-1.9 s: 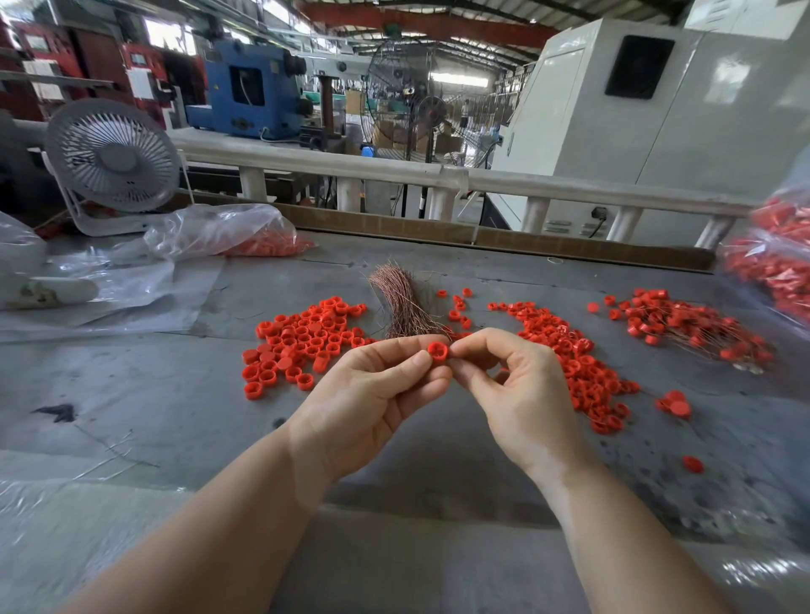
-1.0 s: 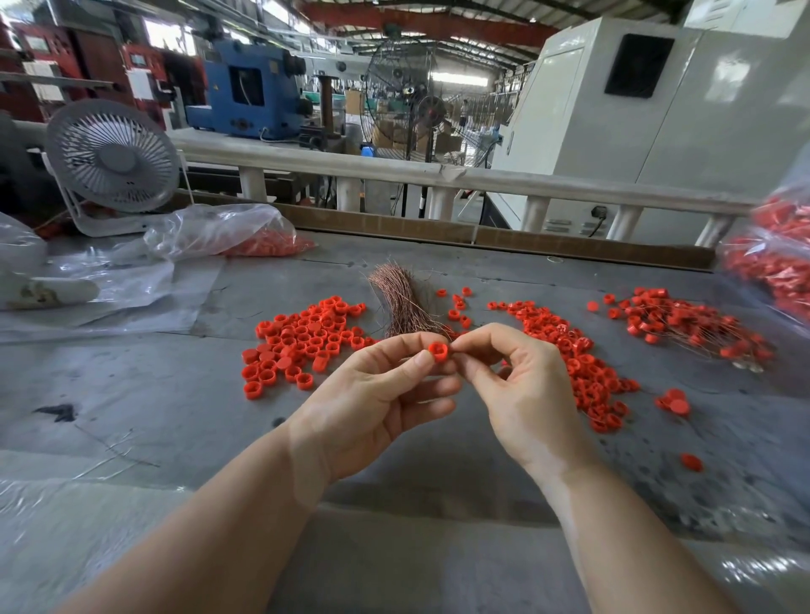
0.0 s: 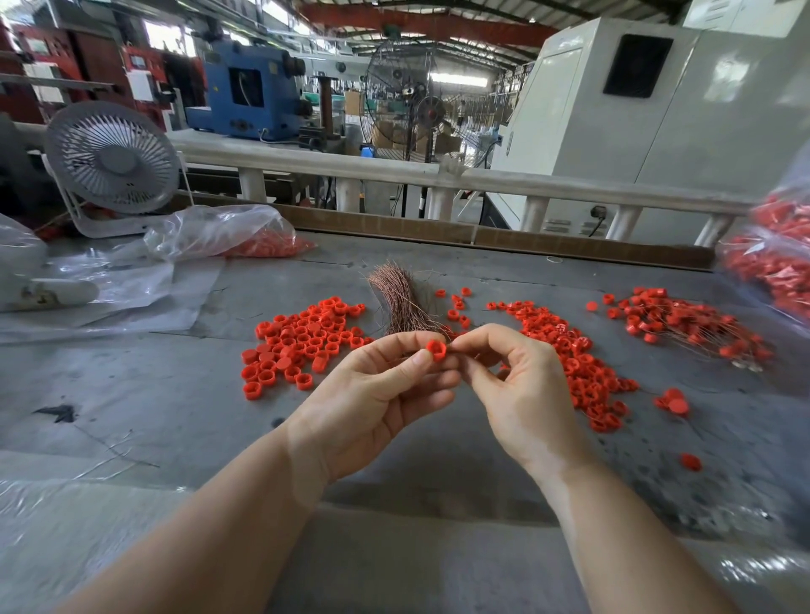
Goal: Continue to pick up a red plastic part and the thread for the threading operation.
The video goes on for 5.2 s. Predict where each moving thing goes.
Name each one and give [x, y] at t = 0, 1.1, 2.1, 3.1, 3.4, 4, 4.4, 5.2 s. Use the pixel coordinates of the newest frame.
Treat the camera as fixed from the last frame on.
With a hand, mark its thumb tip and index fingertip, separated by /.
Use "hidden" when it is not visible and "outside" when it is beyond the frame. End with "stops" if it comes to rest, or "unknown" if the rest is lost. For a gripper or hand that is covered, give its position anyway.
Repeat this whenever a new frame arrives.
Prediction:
thin twisted wire thread: [451, 352] [447, 353] [448, 353] [449, 353] [450, 354] [447, 364] [445, 366] [455, 401]
right hand: [447, 356]/[440, 357] [440, 356]/[435, 359] [443, 357]/[438, 358] [442, 358]/[436, 360] [441, 356]/[435, 359] [433, 370]/[430, 375] [434, 363]/[430, 367] [431, 372]/[433, 384]

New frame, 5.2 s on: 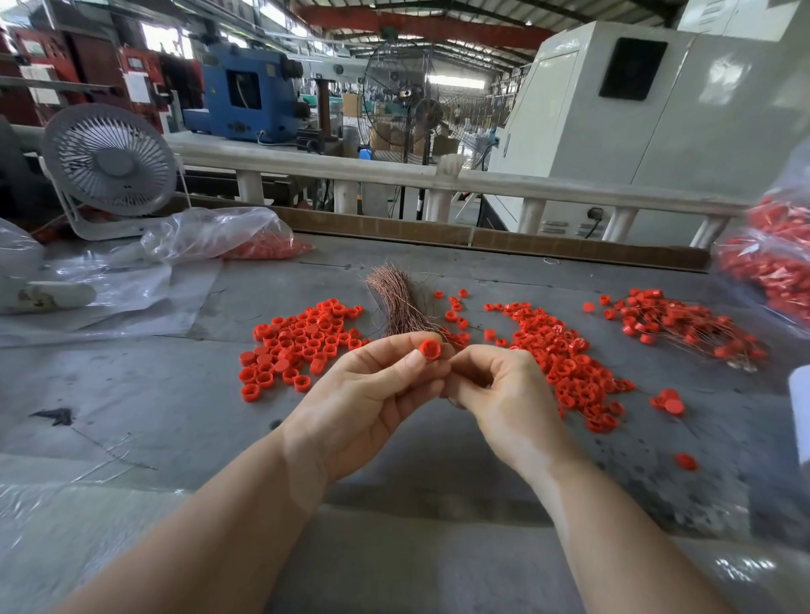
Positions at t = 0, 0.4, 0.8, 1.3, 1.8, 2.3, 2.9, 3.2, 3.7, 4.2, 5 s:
small red plastic insert: hidden [515, 390] [515, 390] [496, 389] [494, 359] [479, 345] [441, 356] stops
right hand: [429, 374]/[431, 385] [506, 351]/[497, 344] [531, 370]/[506, 352] [501, 380]/[491, 379] [491, 361]/[489, 343] [479, 345]/[462, 328] [436, 358]/[428, 342] [428, 364]/[429, 354] [433, 362]/[431, 344] [437, 362]/[435, 340] [440, 360]/[436, 362]

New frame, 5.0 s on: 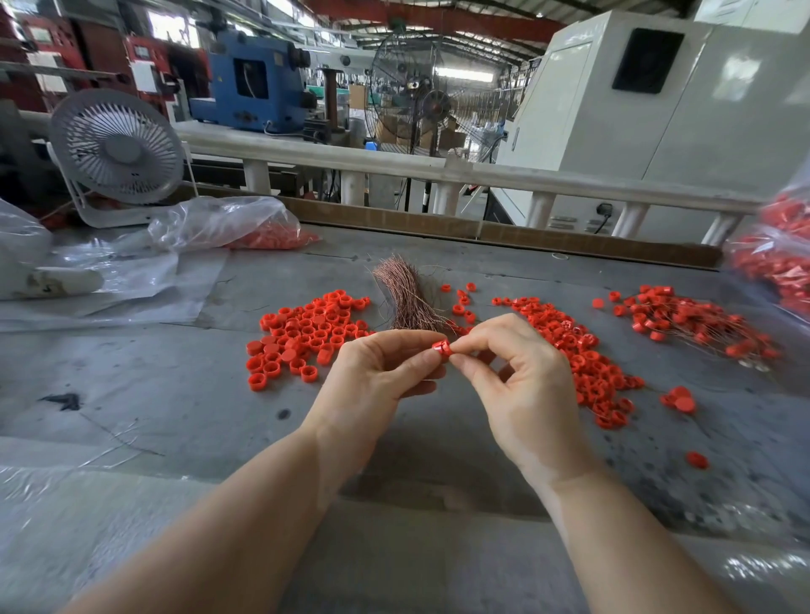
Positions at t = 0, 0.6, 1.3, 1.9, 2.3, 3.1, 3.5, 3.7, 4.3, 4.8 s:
red plastic seal cap: [440, 348] [440, 351] [439, 351] [441, 349] [442, 346] [442, 351] [445, 355] [450, 359] [459, 353] [453, 351]
left hand: [440, 356]/[451, 338] [442, 360]/[452, 342] [442, 359]/[451, 341] [442, 358]/[454, 339] [443, 355]/[454, 338] [445, 358]/[453, 347] [441, 356]/[456, 349] [444, 356]/[463, 354] [440, 343]/[469, 358] [439, 349]/[468, 348]
right hand: [450, 352]/[446, 353] [453, 353]/[447, 356] [449, 352]/[446, 357] [451, 351]/[448, 356] [452, 348]/[448, 354] [450, 348]/[444, 355] [441, 366]/[446, 353] [447, 361]/[455, 359] [454, 350]/[463, 360] [452, 351]/[456, 354]

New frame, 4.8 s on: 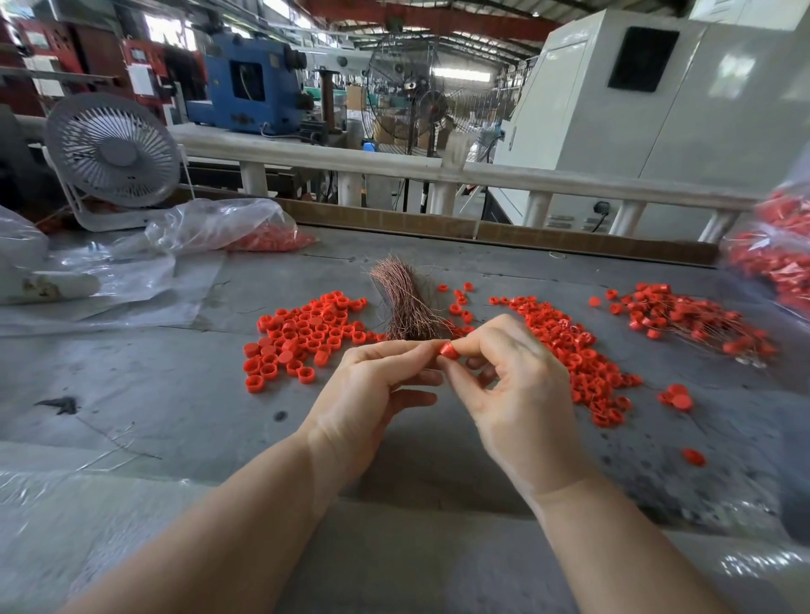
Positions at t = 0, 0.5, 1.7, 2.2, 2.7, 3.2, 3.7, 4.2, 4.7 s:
red plastic seal cap: [448, 351] [444, 355] [440, 346] [440, 349] [432, 351] [429, 350] [427, 355] [433, 357] [429, 350]
thin twisted wire thread: hidden hidden hidden hidden [464, 313] [472, 269] [438, 359] [451, 356] [447, 312]
small red plastic insert: [448, 349] [444, 351] [440, 344] [440, 347] [432, 349] [429, 348] [431, 351] [433, 354] [429, 349]
left hand: [434, 349]/[463, 347] [443, 356]/[456, 351] [442, 356]/[452, 337] [447, 365]/[450, 341] [449, 366]/[440, 345] [440, 358]/[440, 346] [425, 357]/[435, 346] [448, 369]/[450, 346] [437, 360]/[441, 345]
right hand: [447, 351]/[451, 354] [447, 357]/[447, 352] [441, 348]/[438, 334] [440, 348]/[438, 340] [437, 354]/[432, 341] [456, 338]/[442, 351] [438, 354]/[428, 364] [448, 352]/[439, 344] [427, 361]/[432, 349]

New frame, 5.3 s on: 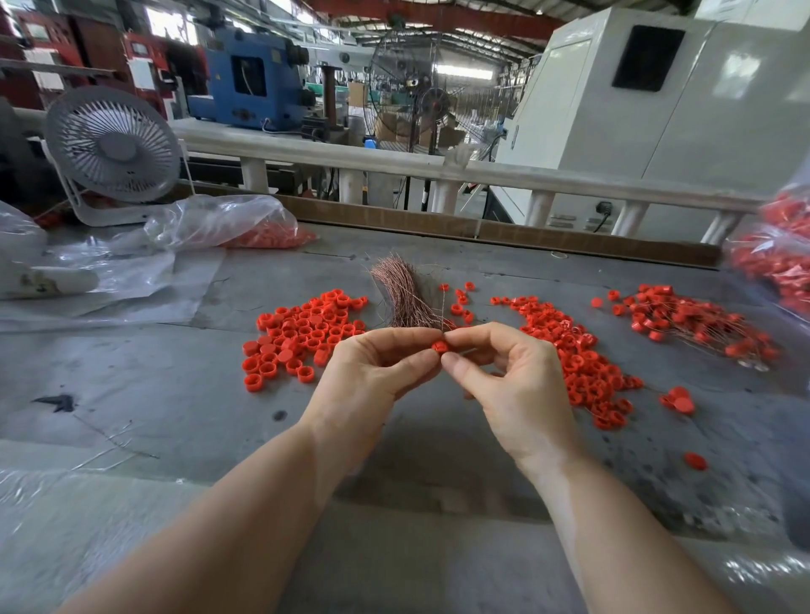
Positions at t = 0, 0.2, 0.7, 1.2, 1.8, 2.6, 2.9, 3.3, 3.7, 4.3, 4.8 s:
thin twisted wire thread: [443, 313] [441, 311] [444, 312] [447, 314] [453, 329] hidden hidden hidden hidden hidden hidden
left hand: [439, 358]/[450, 338] [439, 359]/[450, 339] [445, 359]/[451, 339] [441, 359]/[450, 342] [445, 360]/[447, 342] [436, 349]/[450, 353] [438, 357]/[450, 353] [437, 352]/[449, 346] [436, 354]/[447, 341] [429, 363]/[445, 357] [439, 360]/[449, 351]
right hand: [435, 353]/[438, 341] [434, 348]/[438, 338] [437, 349]/[438, 336] [436, 352]/[440, 344] [445, 342]/[435, 356] [440, 347]/[436, 339] [440, 346]/[436, 341] [438, 348]/[436, 341] [436, 349]/[434, 341] [438, 359]/[431, 358] [440, 360]/[433, 352]

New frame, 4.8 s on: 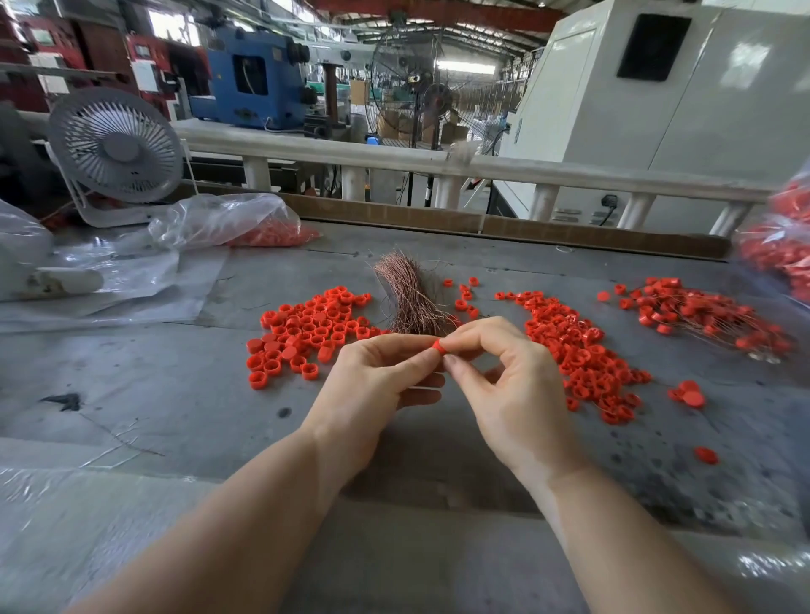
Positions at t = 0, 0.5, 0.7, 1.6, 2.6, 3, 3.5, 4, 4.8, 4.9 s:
thin twisted wire thread: hidden hidden hidden [453, 322] [451, 313] [454, 311] [447, 309] [446, 308] [436, 319] [436, 319]
left hand: [443, 356]/[452, 346] [439, 362]/[445, 344] [441, 360]/[444, 340] [451, 356]/[460, 341] [448, 354]/[458, 339] [444, 348]/[459, 334] [434, 353]/[452, 342] [435, 356]/[444, 354] [423, 343]/[439, 344] [425, 344]/[437, 346]
right hand: [444, 355]/[437, 347] [456, 348]/[448, 338] [462, 348]/[454, 346] [446, 341]/[441, 323] [443, 343]/[442, 329] [442, 342]/[444, 325] [436, 350]/[439, 342] [429, 354]/[435, 344] [451, 359]/[432, 329] [453, 359]/[434, 332]

